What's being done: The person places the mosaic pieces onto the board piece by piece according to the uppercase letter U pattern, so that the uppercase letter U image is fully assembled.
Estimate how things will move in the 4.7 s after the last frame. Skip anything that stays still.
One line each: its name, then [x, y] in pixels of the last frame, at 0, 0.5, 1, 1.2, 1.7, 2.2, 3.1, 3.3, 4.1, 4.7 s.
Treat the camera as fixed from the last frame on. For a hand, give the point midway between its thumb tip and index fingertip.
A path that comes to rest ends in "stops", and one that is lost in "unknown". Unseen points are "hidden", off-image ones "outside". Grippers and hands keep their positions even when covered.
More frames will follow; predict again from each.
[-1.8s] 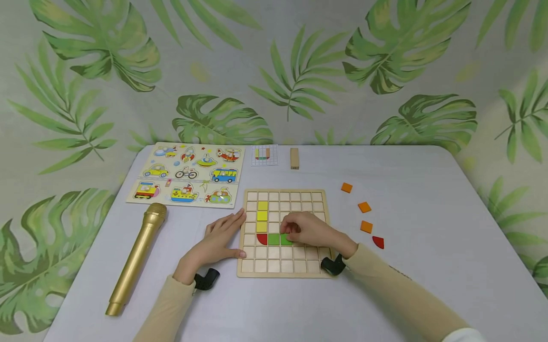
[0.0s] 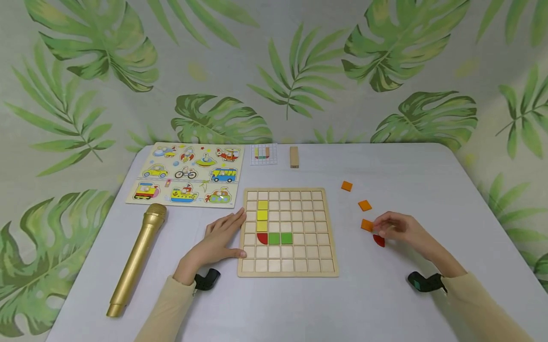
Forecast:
red quarter-circle tile: [379, 240] [379, 239] [381, 239] [377, 237] [354, 231] [326, 228] [301, 237] stops
right hand: [378, 227] [377, 237] [376, 240] [373, 238] [351, 231] [323, 228] [304, 235] [302, 235] [321, 225] [361, 211]

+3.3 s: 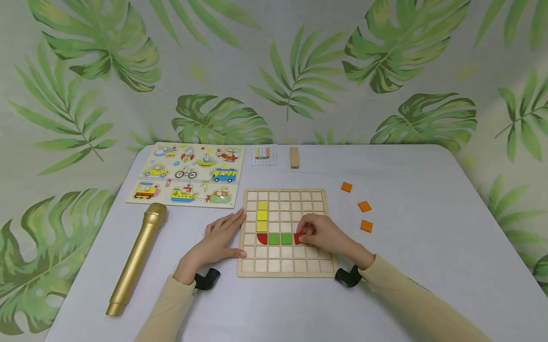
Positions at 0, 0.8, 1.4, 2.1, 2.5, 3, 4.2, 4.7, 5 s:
orange square tile: [366, 226] [366, 226] [366, 226] [366, 226] [365, 226] [366, 225] [320, 217] [300, 224] [298, 227]
right hand: [302, 236] [321, 225] [361, 212] [372, 216] [368, 219] [367, 224] [321, 213] [303, 220] [301, 223]

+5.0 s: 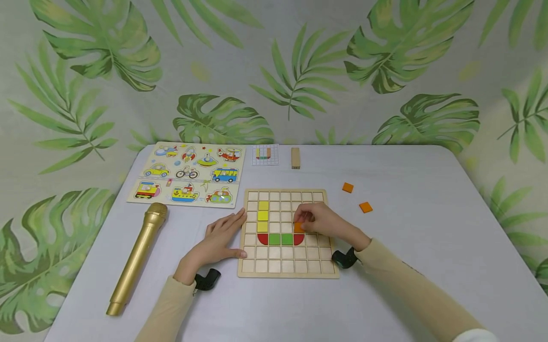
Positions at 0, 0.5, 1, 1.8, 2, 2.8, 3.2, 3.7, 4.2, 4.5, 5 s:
orange square tile: [366, 207] [366, 207] [366, 207] [366, 207] [366, 207] [365, 207] [366, 206] [361, 208] [334, 210] [316, 211] [299, 215]
right hand: [302, 223] [300, 223] [309, 217] [360, 196] [369, 196] [369, 201] [368, 205] [363, 204] [336, 205] [319, 207] [302, 210]

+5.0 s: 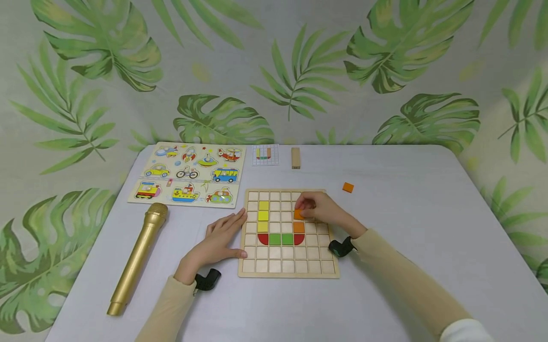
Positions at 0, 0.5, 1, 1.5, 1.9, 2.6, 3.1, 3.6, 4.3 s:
orange square tile: [348, 187] [348, 187] [348, 187] [348, 187] [348, 187] [348, 187] [348, 189] [334, 191] hidden
right hand: [302, 210] [301, 212] [309, 203] [337, 187] [350, 183] [351, 186] [352, 187] [337, 187] unknown

